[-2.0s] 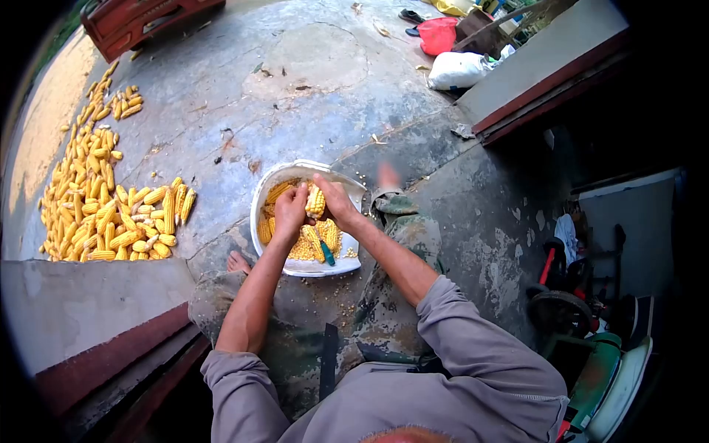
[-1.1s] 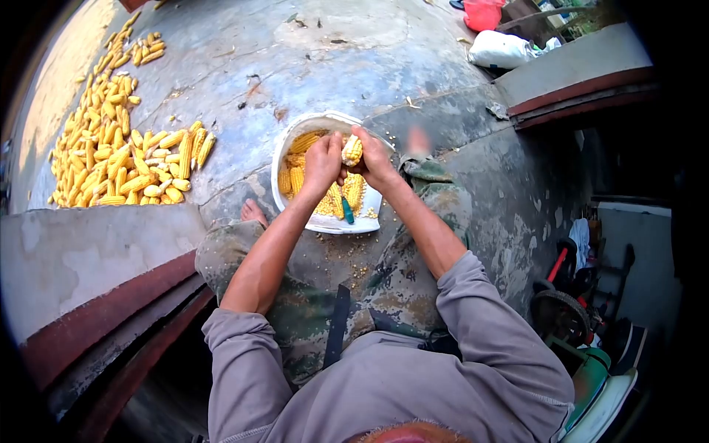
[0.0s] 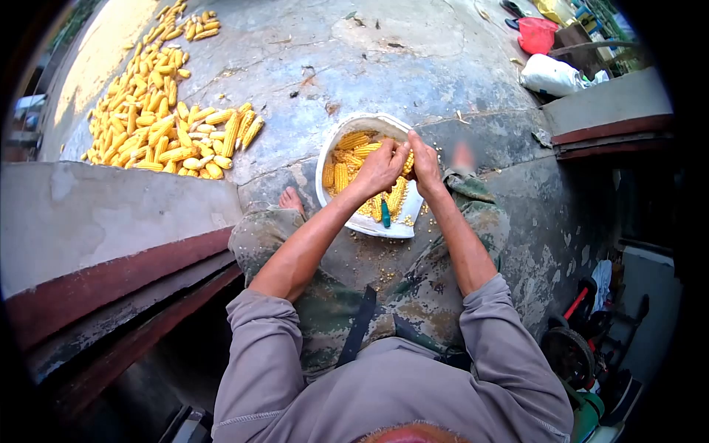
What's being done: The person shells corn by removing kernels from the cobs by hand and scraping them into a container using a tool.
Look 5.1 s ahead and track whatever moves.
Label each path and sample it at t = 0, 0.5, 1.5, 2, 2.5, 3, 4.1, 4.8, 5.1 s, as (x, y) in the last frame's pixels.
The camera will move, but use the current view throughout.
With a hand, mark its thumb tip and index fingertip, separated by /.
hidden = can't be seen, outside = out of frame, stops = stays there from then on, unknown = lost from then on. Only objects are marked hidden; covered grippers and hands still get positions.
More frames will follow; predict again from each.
yellow corn cob with reddish core: (407, 161) (402, 164) (408, 153) (405, 157) (403, 157) (403, 159) (381, 146) stops
left hand: (410, 144)/(398, 158) (397, 145)/(392, 159) (406, 139)/(402, 146) (402, 135)/(399, 157) (402, 137)/(402, 150) (402, 146)/(400, 158) (373, 125)/(391, 138) (369, 117)/(387, 133) (362, 114)/(377, 120)
right hand: (413, 133)/(401, 151) (408, 136)/(400, 156) (418, 132)/(407, 147) (413, 129)/(405, 145) (412, 131)/(404, 147) (413, 132)/(405, 148) (393, 138)/(378, 150) (388, 148)/(378, 162) (399, 137)/(380, 157)

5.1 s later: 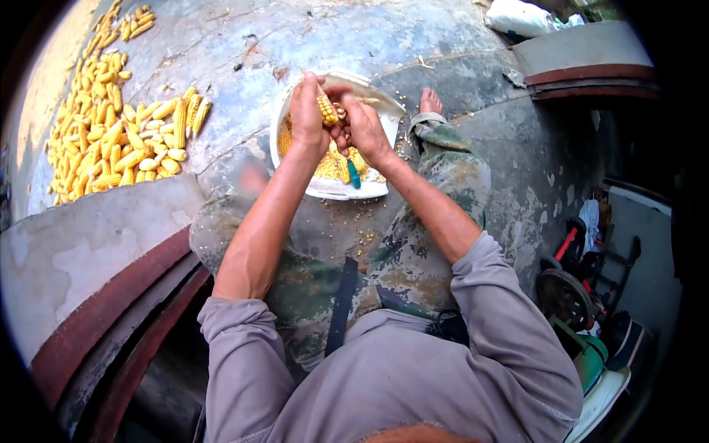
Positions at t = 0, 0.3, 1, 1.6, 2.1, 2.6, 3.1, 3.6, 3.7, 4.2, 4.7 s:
yellow corn cob with reddish core: (327, 109) (332, 113) (336, 112) (339, 120) (331, 114) (328, 113) (319, 111) stops
left hand: (303, 75)/(323, 78) (318, 76)/(340, 89) (317, 79)/(347, 93) (320, 83)/(336, 94) (305, 88)/(327, 93) (312, 89)/(335, 100) (295, 91)/(322, 93) (299, 89)/(321, 91) (294, 83)/(322, 83) (306, 79)/(301, 84) (294, 87)/(310, 88)
right hand: (351, 93)/(332, 120) (339, 97)/(332, 123) (345, 93)/(334, 127) (346, 98)/(333, 128) (340, 101)/(325, 120) (341, 103)/(328, 125) (336, 102)/(327, 123) (336, 106)/(326, 121) (342, 102)/(329, 110) (344, 99)/(332, 102) (342, 114)/(331, 123)

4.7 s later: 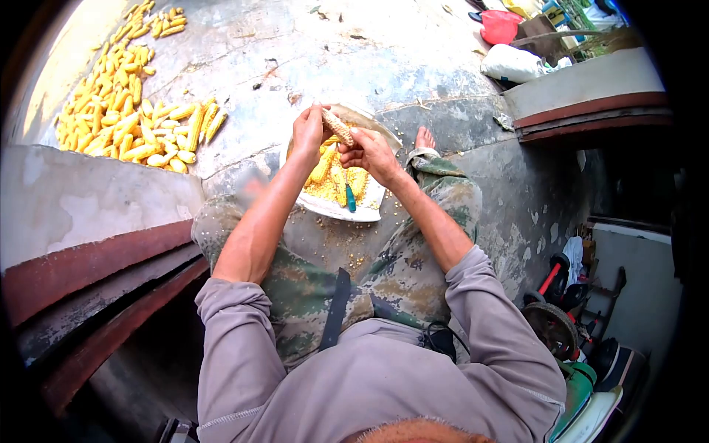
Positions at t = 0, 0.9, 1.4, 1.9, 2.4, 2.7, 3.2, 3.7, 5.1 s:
green-handled metal tool: (348, 189) (348, 189) (348, 189) (348, 189) (348, 185) (354, 184) (349, 174) (341, 157) (365, 170)
yellow corn cob with pale tip: (323, 164) (323, 164) (323, 164) (323, 164) (323, 164) (323, 164) (321, 162) (329, 150) (329, 159)
left hand: (317, 102)/(329, 107) (309, 101)/(308, 99) (306, 87)/(306, 84) (299, 88)/(301, 85) (303, 90)/(306, 87) (304, 92)/(307, 88) (299, 91)/(303, 89) (307, 119)/(309, 123) (323, 150)/(336, 154)
right hand: (354, 129)/(344, 138) (349, 278)/(346, 269) (414, 44)/(414, 45) (356, 194)/(360, 193) (346, 195)/(356, 191) (347, 191)/(356, 188) (313, 168)/(324, 177) (335, 152)/(324, 160) (376, 176)/(368, 173)

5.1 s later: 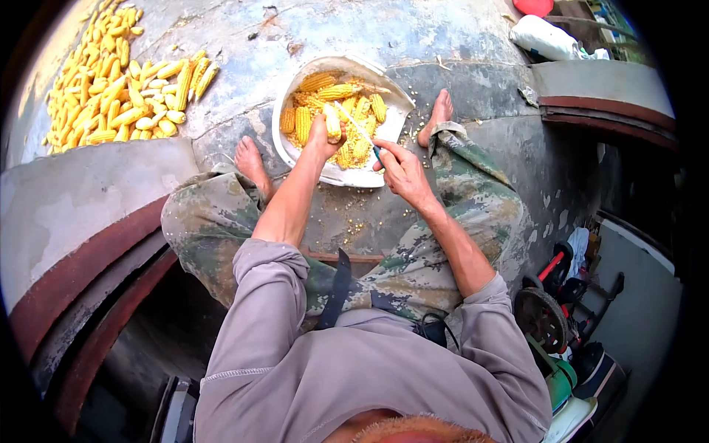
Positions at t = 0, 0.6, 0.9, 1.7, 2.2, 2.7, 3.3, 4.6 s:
green-handled metal tool: (371, 145) (358, 148) (356, 149) (354, 153) (349, 149) (344, 141) (335, 138) (321, 135)
left hand: (325, 111)/(340, 116) (324, 116)/(338, 118) (324, 116)/(338, 117) (320, 117)/(337, 120) (321, 119)/(339, 121) (320, 124)/(339, 127) stops
right hand: (384, 152)/(375, 146) (376, 164)/(372, 157) (375, 163)/(371, 157) (371, 162)/(365, 157) (365, 166)/(363, 155) (357, 157)/(355, 152) (349, 149)/(348, 147) (335, 147)/(334, 143)

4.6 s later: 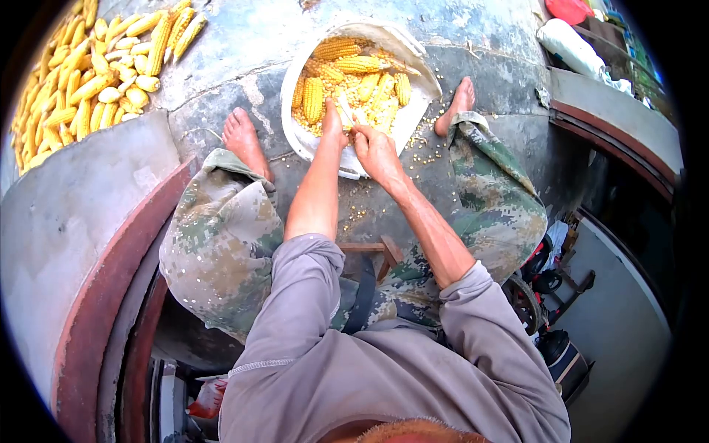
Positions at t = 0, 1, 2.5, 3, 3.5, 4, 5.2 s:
green-handled metal tool: (354, 126) (381, 147) stops
yellow corn cob with pale tip: (342, 111) (368, 94) (446, 103) (436, 100) (436, 102) (419, 82) (410, 79)
left hand: (327, 96)/(351, 103) (366, 85)/(376, 98) (483, 76)/(465, 93) (469, 91)/(455, 100) (473, 96)/(458, 90) (415, 26)/(443, 49) (395, 17)/(413, 41)
right hand: (361, 136)/(357, 128) (393, 100)/(376, 107) (479, 67)/(460, 82) (466, 69)/(447, 85) (471, 63)/(447, 83) (494, 65)/(444, 73) (445, 72)/(412, 100)

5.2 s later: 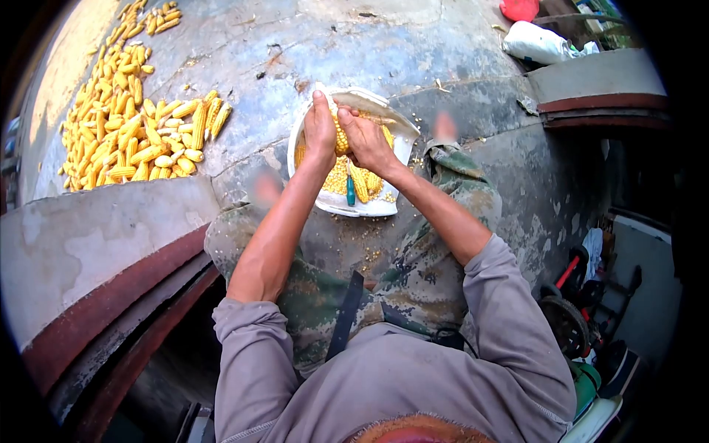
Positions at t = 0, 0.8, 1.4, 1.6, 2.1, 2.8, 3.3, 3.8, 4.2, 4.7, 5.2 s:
left hand: (315, 92)/(340, 101) (320, 94)/(344, 102) (318, 94)/(340, 106) (320, 96)/(340, 108) (330, 96)/(341, 109) (325, 94)/(322, 104) (321, 87)/(348, 102) (324, 92)/(344, 104) (316, 90)/(337, 102) (325, 96)/(321, 113) (326, 93)/(337, 106)
right hand: (343, 112)/(345, 139) (349, 110)/(351, 143) (343, 112)/(341, 141) (347, 115)/(345, 143) (351, 109)/(349, 143) (356, 112)/(351, 119) (357, 106)/(340, 135) (348, 111)/(346, 145) (353, 109)/(338, 141) (346, 123)/(344, 150) (347, 108)/(343, 144)

